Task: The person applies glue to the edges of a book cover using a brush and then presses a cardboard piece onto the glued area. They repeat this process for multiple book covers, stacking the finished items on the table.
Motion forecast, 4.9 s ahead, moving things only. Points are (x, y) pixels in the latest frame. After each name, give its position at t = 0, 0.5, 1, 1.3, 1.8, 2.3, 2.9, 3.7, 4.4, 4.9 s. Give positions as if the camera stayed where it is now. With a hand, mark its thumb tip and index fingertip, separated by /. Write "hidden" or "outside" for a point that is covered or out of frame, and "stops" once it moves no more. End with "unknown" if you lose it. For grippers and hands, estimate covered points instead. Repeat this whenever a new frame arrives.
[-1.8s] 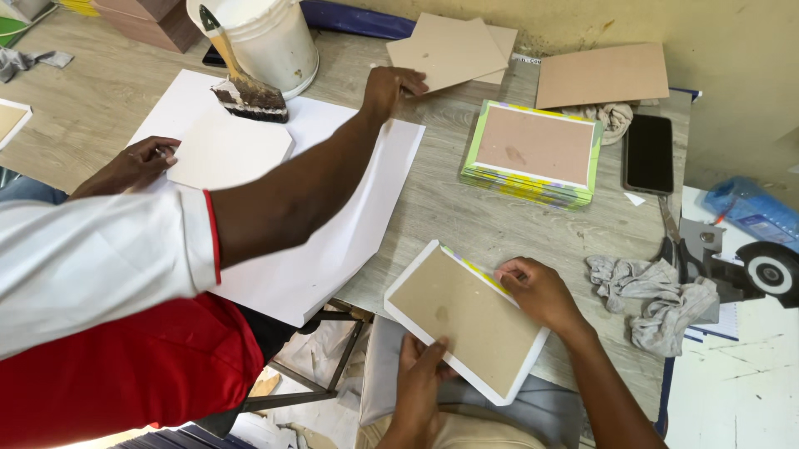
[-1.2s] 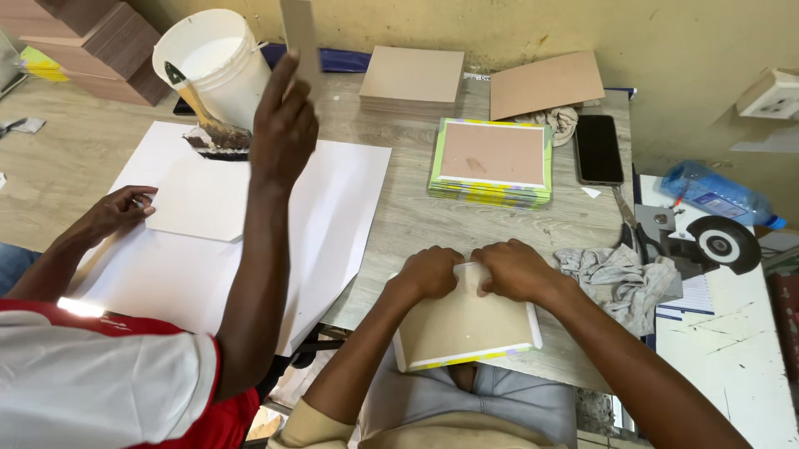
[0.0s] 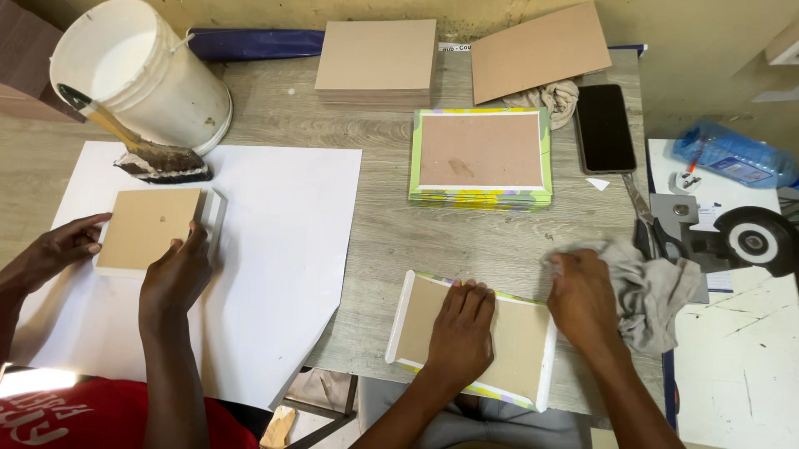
cardboard book cover with green patterned wrap: (474, 339) (471, 333) (476, 341) (475, 343) (462, 339) (469, 338) (472, 340) (471, 346) (480, 385) (528, 414)
grey rag: (639, 289) (553, 250) (631, 281) (594, 306) (545, 283) (513, 257) (535, 285) outside stops
left hand: (479, 319)/(491, 293) (478, 317)/(483, 277) (481, 321)/(483, 286) (477, 319)/(472, 285) (463, 311)/(444, 295) (444, 312)/(444, 303) (437, 313)/(442, 312) (428, 308)/(405, 275) (424, 317)/(429, 327) (449, 370)/(455, 376)
right hand: (560, 280)/(550, 257) (494, 283)/(495, 292) (606, 314)/(599, 330) (520, 303)/(508, 292) (487, 284)/(471, 298) (470, 285)/(460, 295) (418, 275)/(417, 277) (449, 277)/(456, 252) (432, 321)/(434, 328) (463, 360)/(464, 365)

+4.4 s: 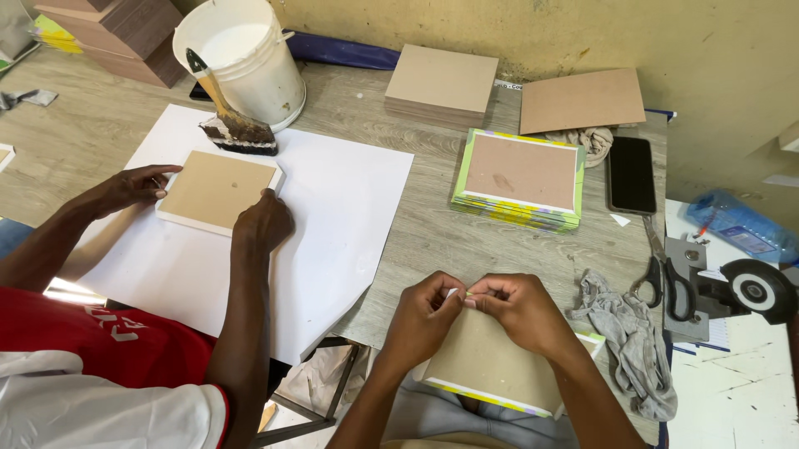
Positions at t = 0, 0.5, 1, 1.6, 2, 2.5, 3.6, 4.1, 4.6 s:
cardboard book cover with green patterned wrap: (502, 359) (551, 373) (548, 371) (517, 337) (490, 345) (446, 384) (469, 343) (468, 314) (482, 313)
left hand: (463, 291)/(465, 302) (491, 324)/(495, 330) (492, 318)/(488, 328) (446, 352)/(472, 327) (484, 322)/(490, 315) (505, 339)/(492, 343) (463, 273)/(474, 299) (429, 243)/(444, 258) (468, 268)/(467, 239)
right hand: (466, 300)/(466, 308) (498, 326)/(497, 332) (498, 328)/(497, 331) (570, 285)/(563, 282) (496, 333)/(496, 279) (525, 338)/(524, 348) (512, 279)/(493, 269) (538, 274)/(523, 281) (526, 257)/(521, 252)

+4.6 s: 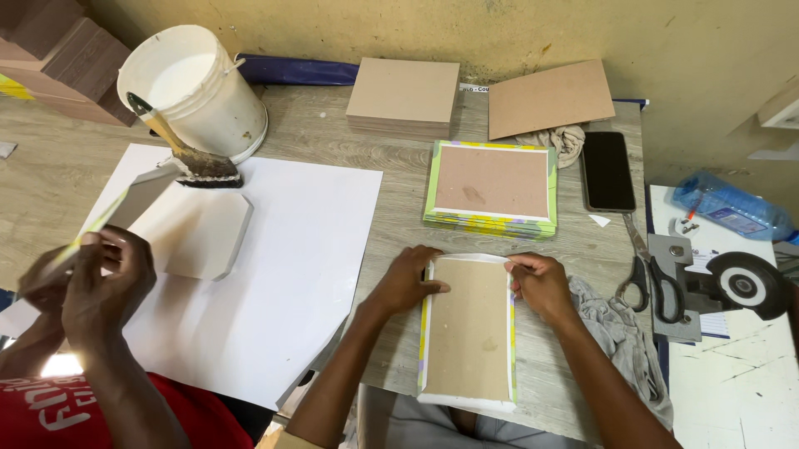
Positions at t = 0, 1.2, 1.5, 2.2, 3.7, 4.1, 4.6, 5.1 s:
cardboard book cover with green patterned wrap: (468, 331) (436, 355) (436, 353) (436, 355) (437, 375) (454, 368) stops
grey rag: (618, 339) (620, 341) (521, 284) (519, 304) (620, 357) stops
left hand: (448, 287)/(445, 255) (455, 317)/(479, 300) (453, 316)/(457, 311) (450, 310)/(453, 309) (409, 295)/(416, 293) (385, 292)/(372, 336) (387, 327)/(408, 349) (377, 319)/(400, 331)
right hand: (509, 266)/(504, 261) (558, 304)/(563, 291) (470, 294)/(470, 300) (446, 270)/(446, 275) (466, 314)/(485, 335) (529, 298)/(535, 338) (537, 295)/(511, 317) (542, 280)/(518, 307)

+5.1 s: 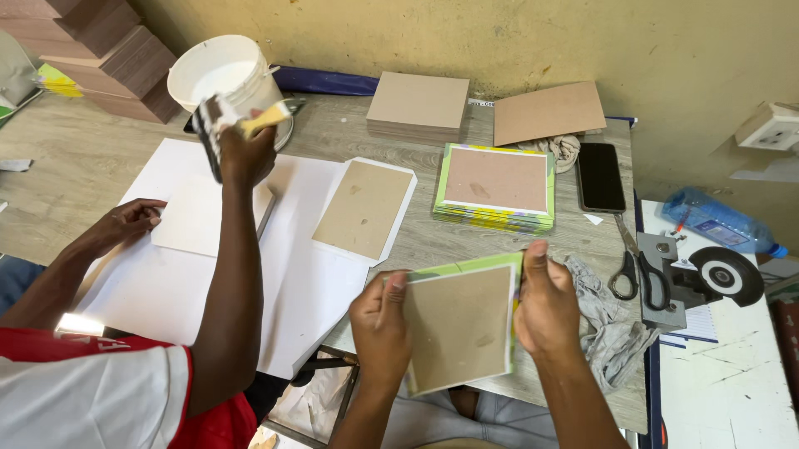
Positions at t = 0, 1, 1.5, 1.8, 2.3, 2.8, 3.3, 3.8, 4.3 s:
cardboard book cover with green patterned wrap: (459, 324) (473, 379) (455, 392) (457, 399) (450, 392) (462, 362) (501, 396) (518, 407) (534, 410)
left hand: (397, 274)/(416, 289) (479, 337)/(465, 356) (482, 350)/(480, 356) (479, 363)/(481, 369) (460, 331)/(445, 352) (422, 296)/(402, 326) (484, 332)/(486, 329) (484, 343)/(485, 353) (509, 338)/(513, 339)
right hand: (539, 245)/(519, 274) (482, 333)/(486, 349) (500, 349)/(502, 354) (492, 356)/(495, 359) (478, 351)/(467, 330) (517, 347)/(505, 363) (488, 346)/(480, 330) (494, 351)/(498, 366) (512, 349)/(515, 366)

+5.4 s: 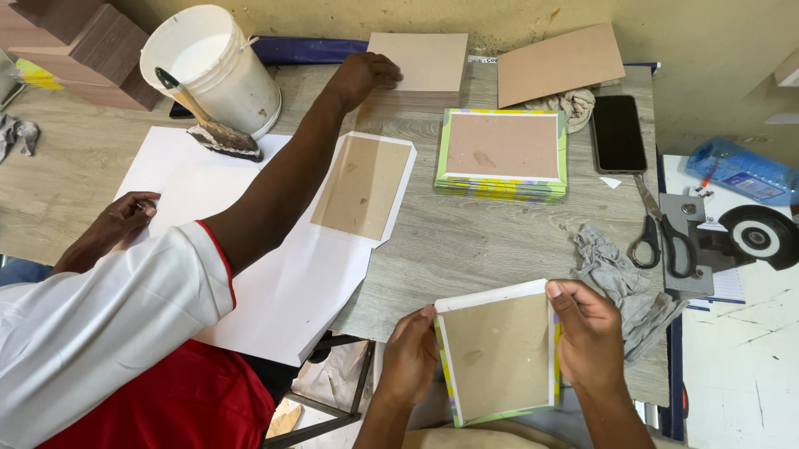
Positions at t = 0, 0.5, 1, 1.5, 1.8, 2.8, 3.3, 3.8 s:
cardboard book cover with green patterned wrap: (497, 353) (489, 380) (470, 298) (469, 307) (445, 323) (435, 322) (433, 324) (446, 328)
grey rag: (624, 293) (624, 293) (624, 293) (624, 293) (624, 293) (564, 289) (543, 278) (619, 326)
left hand: (429, 310)/(431, 337) (450, 334)/(463, 323) (470, 256)/(450, 227) (481, 273)/(486, 242) (471, 295)/(477, 270) (440, 289)/(457, 282) (439, 291)/(458, 286) (370, 301)/(384, 280)
right hand: (552, 287)/(543, 294) (530, 320)/(518, 324) (499, 271)/(509, 246) (488, 286)/(502, 259) (539, 299)/(546, 266) (503, 304)/(503, 311) (484, 291)/(483, 297) (573, 300)/(572, 316)

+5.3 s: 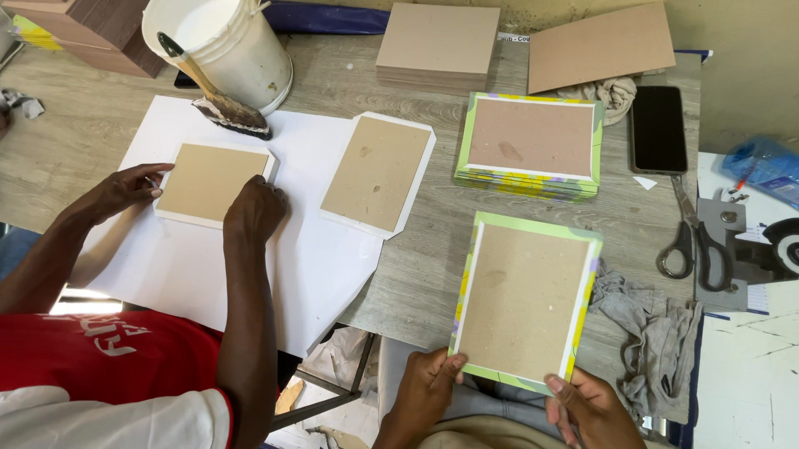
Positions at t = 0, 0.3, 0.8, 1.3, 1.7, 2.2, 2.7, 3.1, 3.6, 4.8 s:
cardboard book cover with green patterned wrap: (524, 302) (568, 218) (529, 134) (526, 136) (528, 138) stops
cardboard book cover with unfolded white flaps: (377, 173) (377, 173) (377, 173) (377, 173) (377, 173) (377, 173) (377, 173) (377, 173) (376, 179) (337, 185)
left hand: (460, 355)/(459, 384) (440, 331)/(466, 320) (395, 289)/(417, 292) (479, 178)/(449, 148) (474, 179)/(452, 153) (472, 179)/(453, 154) (469, 177)/(454, 153) (399, 224)/(392, 210) (361, 246)/(367, 237) (331, 232)/(313, 219)
right hand: (550, 379)/(543, 396) (628, 313)/(605, 315) (573, 196)/(567, 172) (568, 195)/(603, 151) (567, 189)/(603, 153) (567, 189)/(603, 153) (559, 191)/(605, 153) (582, 188)/(609, 159) (581, 188)/(603, 163) (574, 244)/(607, 195)

